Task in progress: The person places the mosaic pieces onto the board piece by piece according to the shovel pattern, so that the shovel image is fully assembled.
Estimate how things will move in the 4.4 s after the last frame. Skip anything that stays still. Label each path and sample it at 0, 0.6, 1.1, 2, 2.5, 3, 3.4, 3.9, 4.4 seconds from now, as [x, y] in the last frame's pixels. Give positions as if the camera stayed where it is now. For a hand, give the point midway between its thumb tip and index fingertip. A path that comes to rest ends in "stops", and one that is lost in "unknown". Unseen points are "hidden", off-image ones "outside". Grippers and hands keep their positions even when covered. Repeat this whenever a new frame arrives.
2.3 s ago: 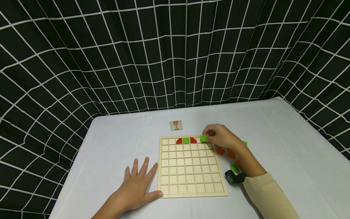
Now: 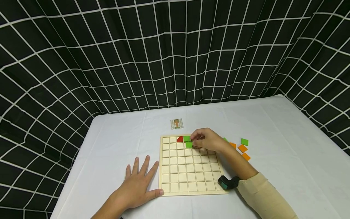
right hand: [195, 142] [193, 144] [225, 134] [223, 141] [223, 141] [222, 141] [219, 140] [198, 144] [194, 146]

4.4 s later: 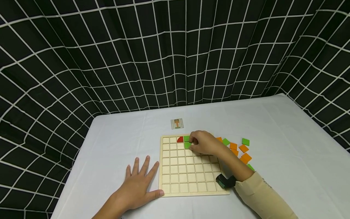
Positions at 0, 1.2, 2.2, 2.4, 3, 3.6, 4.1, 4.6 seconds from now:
green square tile: [188, 145] [187, 145] [181, 145] stops
right hand: [194, 146] [192, 145] [188, 144] [186, 144] [185, 152] [206, 143] [221, 142] [222, 142]

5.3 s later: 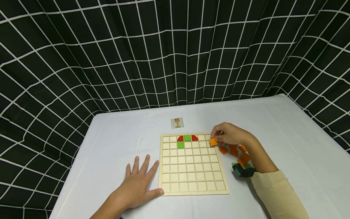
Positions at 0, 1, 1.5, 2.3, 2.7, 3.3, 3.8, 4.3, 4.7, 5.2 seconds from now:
orange square tile: [213, 142] [201, 143] [196, 144] [191, 144] [188, 144] stops
right hand: [217, 139] [205, 140] [201, 141] [195, 141] [194, 143] [189, 148] [191, 148] [195, 147] [211, 140] [226, 141]

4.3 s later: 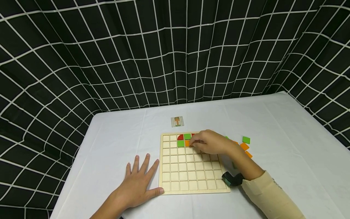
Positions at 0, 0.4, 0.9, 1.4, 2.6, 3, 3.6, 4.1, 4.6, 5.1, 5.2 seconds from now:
green square tile: [226, 137] [226, 139] [225, 141] [223, 139] [211, 141] [205, 142] [200, 144] [198, 143] stops
right hand: [195, 146] [212, 139] [226, 140] [227, 141] [215, 143] [209, 144] [202, 146] [200, 143] [201, 143] [206, 148] [205, 148]

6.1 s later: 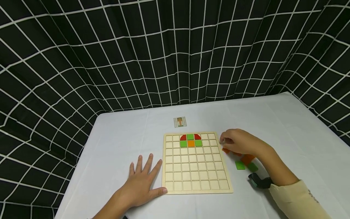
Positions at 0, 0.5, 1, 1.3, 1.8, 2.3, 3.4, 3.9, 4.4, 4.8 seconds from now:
orange square tile: [246, 161] [246, 161] [244, 159] [239, 154] [235, 155] [228, 154] [216, 150] [206, 150] [200, 150] [194, 150]
right hand: [225, 146] [245, 152] [247, 159] [243, 157] [240, 158] [233, 156] [221, 153] [212, 152] [206, 151] [201, 151]

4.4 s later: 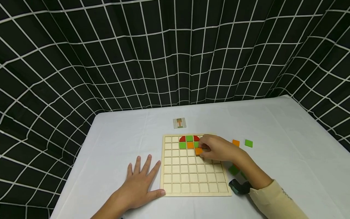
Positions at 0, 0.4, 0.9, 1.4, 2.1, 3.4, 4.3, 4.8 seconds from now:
orange square tile: [199, 151] [194, 152] [187, 152] [183, 152] stops
orange square tile: [225, 150] [225, 150] [225, 150] [225, 150] [225, 150] [223, 149] [221, 146] [217, 148]
right hand: [205, 153] [200, 153] [193, 154] [190, 154] [191, 156] [227, 151] [225, 149] [220, 150]

